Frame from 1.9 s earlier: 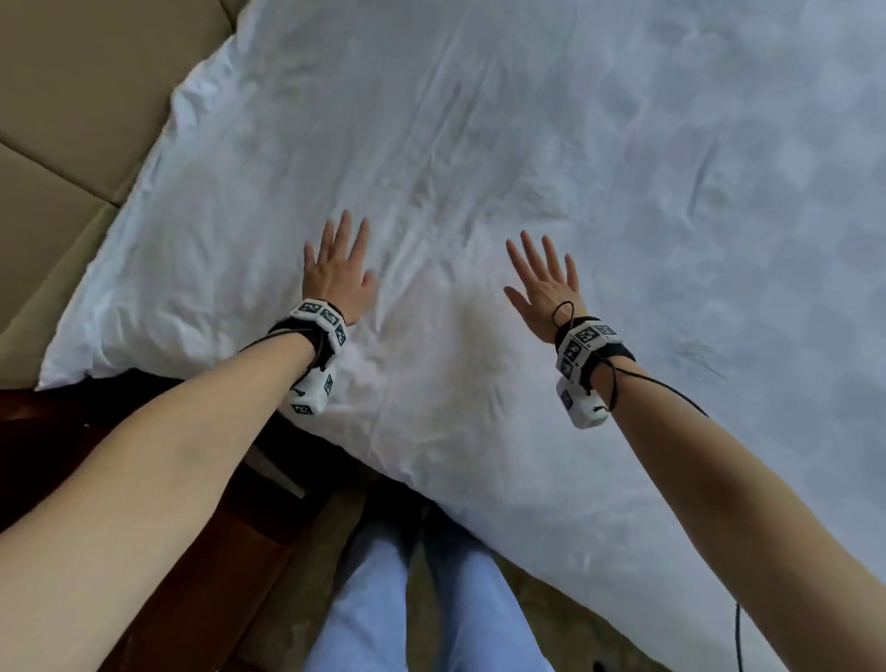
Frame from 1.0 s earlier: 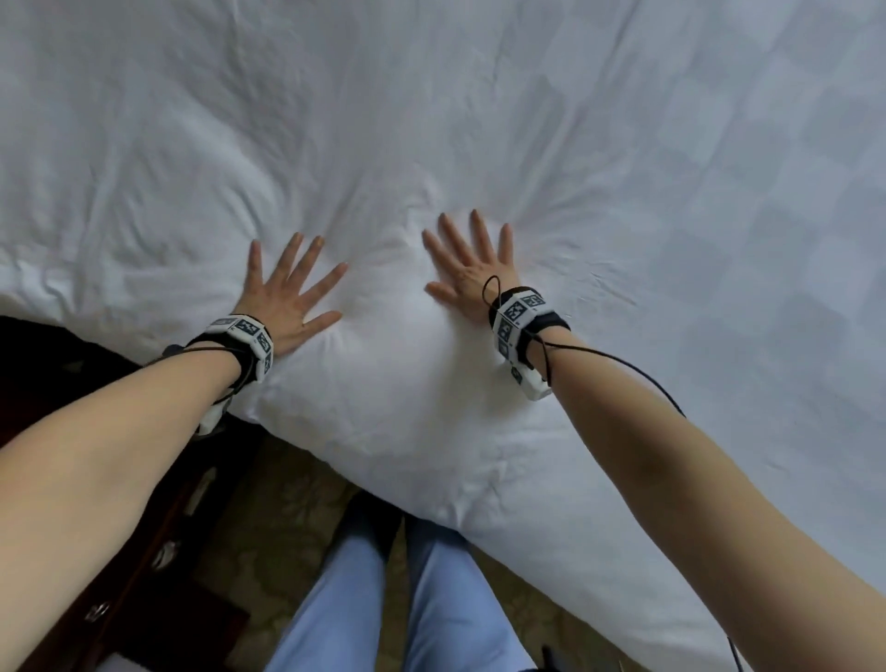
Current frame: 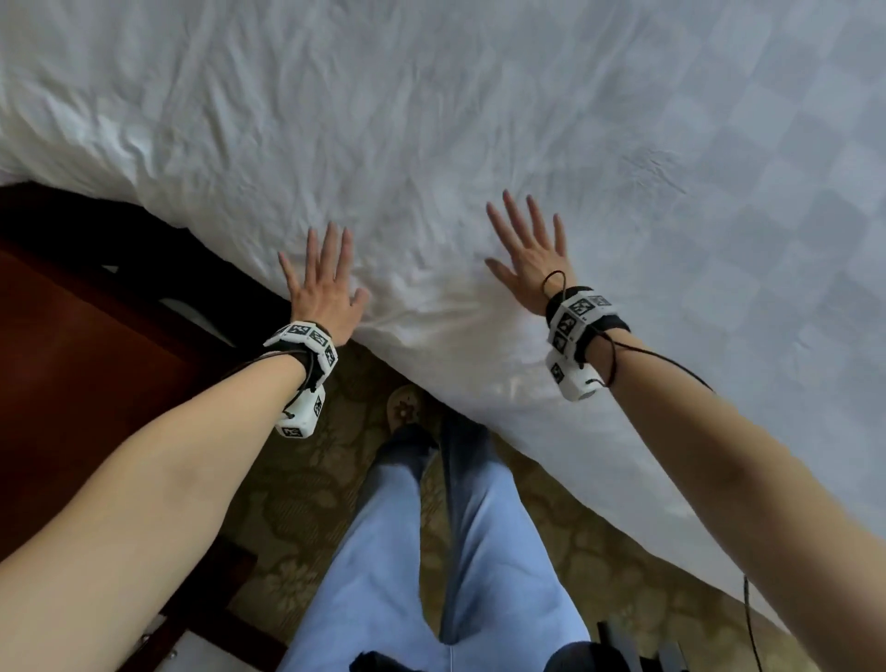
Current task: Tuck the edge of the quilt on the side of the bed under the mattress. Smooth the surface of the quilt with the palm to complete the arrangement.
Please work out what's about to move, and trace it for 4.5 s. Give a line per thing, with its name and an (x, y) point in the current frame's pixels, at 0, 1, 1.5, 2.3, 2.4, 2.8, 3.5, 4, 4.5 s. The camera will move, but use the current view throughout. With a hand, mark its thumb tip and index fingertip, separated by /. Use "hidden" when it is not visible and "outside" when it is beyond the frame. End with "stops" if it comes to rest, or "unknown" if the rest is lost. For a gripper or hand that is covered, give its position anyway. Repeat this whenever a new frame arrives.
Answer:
white checkered quilt: (568, 152) (568, 152) (568, 152) (766, 267) (778, 291) (803, 342) (810, 374) (779, 376) (783, 326)
left hand: (362, 290)/(345, 232) (539, 367)/(523, 318) (836, 260)/(819, 197) (785, 344)/(795, 307) (816, 375)/(827, 340) outside outside outside outside
right hand: (486, 259)/(489, 207) (640, 400)/(640, 348) outside (863, 371)/(883, 340) outside outside outside outside outside

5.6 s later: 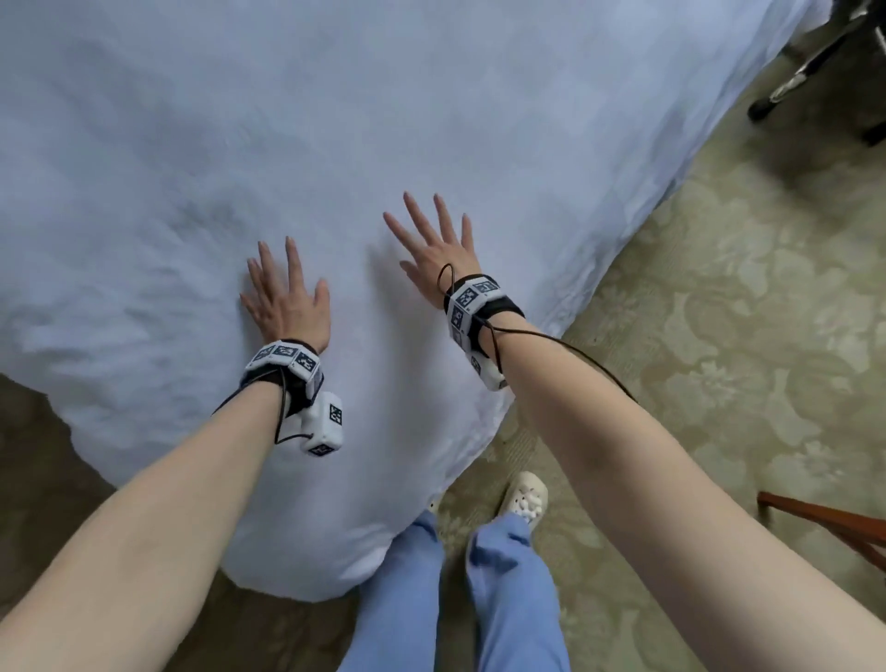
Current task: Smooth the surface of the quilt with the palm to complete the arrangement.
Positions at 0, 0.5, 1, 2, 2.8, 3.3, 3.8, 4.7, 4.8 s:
white checkered quilt: (318, 152) (362, 196) (492, 59) (492, 59) (573, 48) (597, 44) outside outside outside
left hand: (324, 283)/(291, 243) (523, 360)/(511, 304) (624, 222)/(607, 171) outside (780, 36)/(752, 73) (777, 50)/(804, 27) outside outside outside
right hand: (408, 262)/(392, 215) (558, 283)/(584, 240) (708, 177)/(717, 143) outside outside/(828, 8) outside/(850, 2) outside outside outside

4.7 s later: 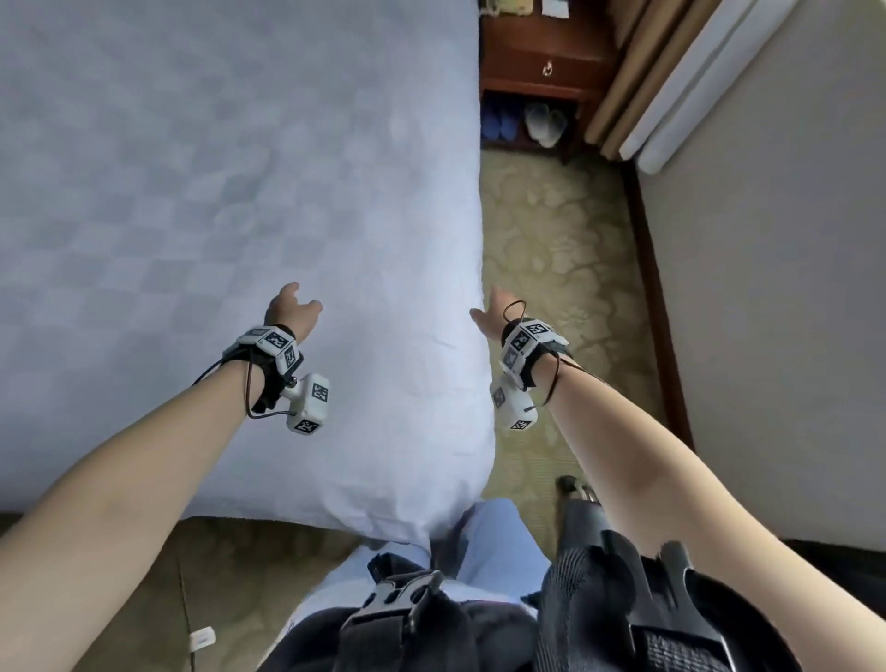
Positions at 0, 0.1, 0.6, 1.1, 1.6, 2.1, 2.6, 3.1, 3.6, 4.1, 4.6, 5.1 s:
white checkered quilt: (235, 194) (235, 194) (235, 194) (235, 194) (235, 194) (235, 194) (320, 215) (256, 193) (256, 193) (256, 193) (256, 193) outside
left hand: (316, 303)/(296, 285) (305, 289)/(282, 274) (381, 202)/(347, 193) (395, 191)/(362, 182) (302, 193)/(270, 191) (288, 174)/(262, 166) (422, 158)/(403, 154) (479, 139)/(463, 128) (444, 28)/(427, 18) outside outside outside
right hand: (474, 309)/(491, 292) (458, 285)/(473, 263) (492, 201)/(491, 183) (504, 163)/(500, 153) (393, 151)/(379, 138) (322, 144)/(301, 131) (410, 124)/(407, 107) (473, 103)/(473, 91) (481, 15)/(476, 5) outside outside outside

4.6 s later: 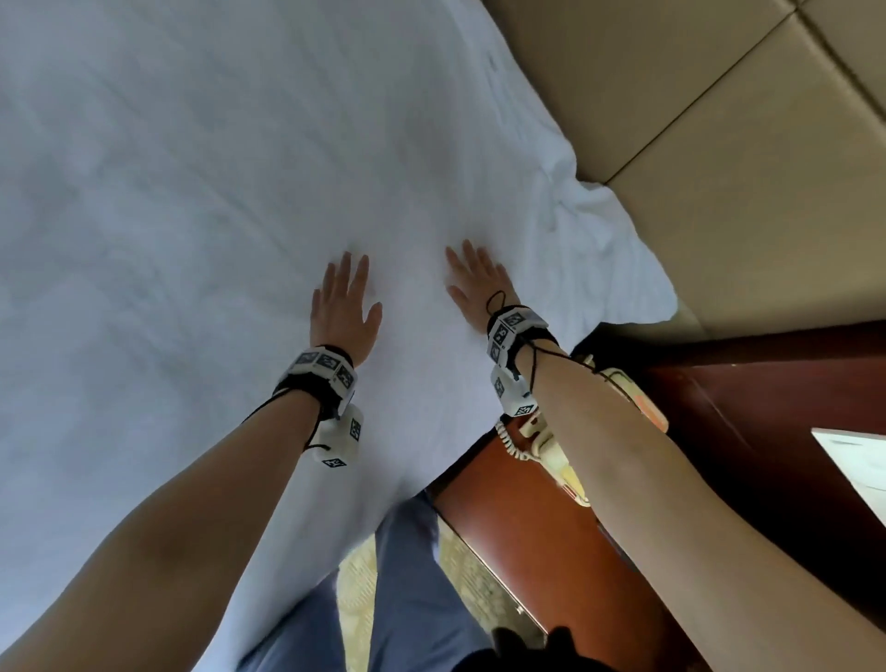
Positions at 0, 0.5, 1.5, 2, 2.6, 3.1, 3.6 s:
white checkered quilt: (221, 236) (332, 205) (370, 172) (349, 129) (386, 160) (388, 197) (363, 202)
left hand: (375, 301)/(361, 254) (474, 275)/(472, 234) (548, 207)/(551, 177) (511, 138)/(510, 102) (551, 230)/(547, 189) (555, 257)/(554, 213) (494, 200)/(496, 164)
right hand: (452, 284)/(451, 247) (606, 233)/(623, 221) (586, 271)/(584, 233) (563, 217)/(569, 187) (585, 274)/(595, 258) (582, 259)/(585, 267) (519, 270)/(532, 234)

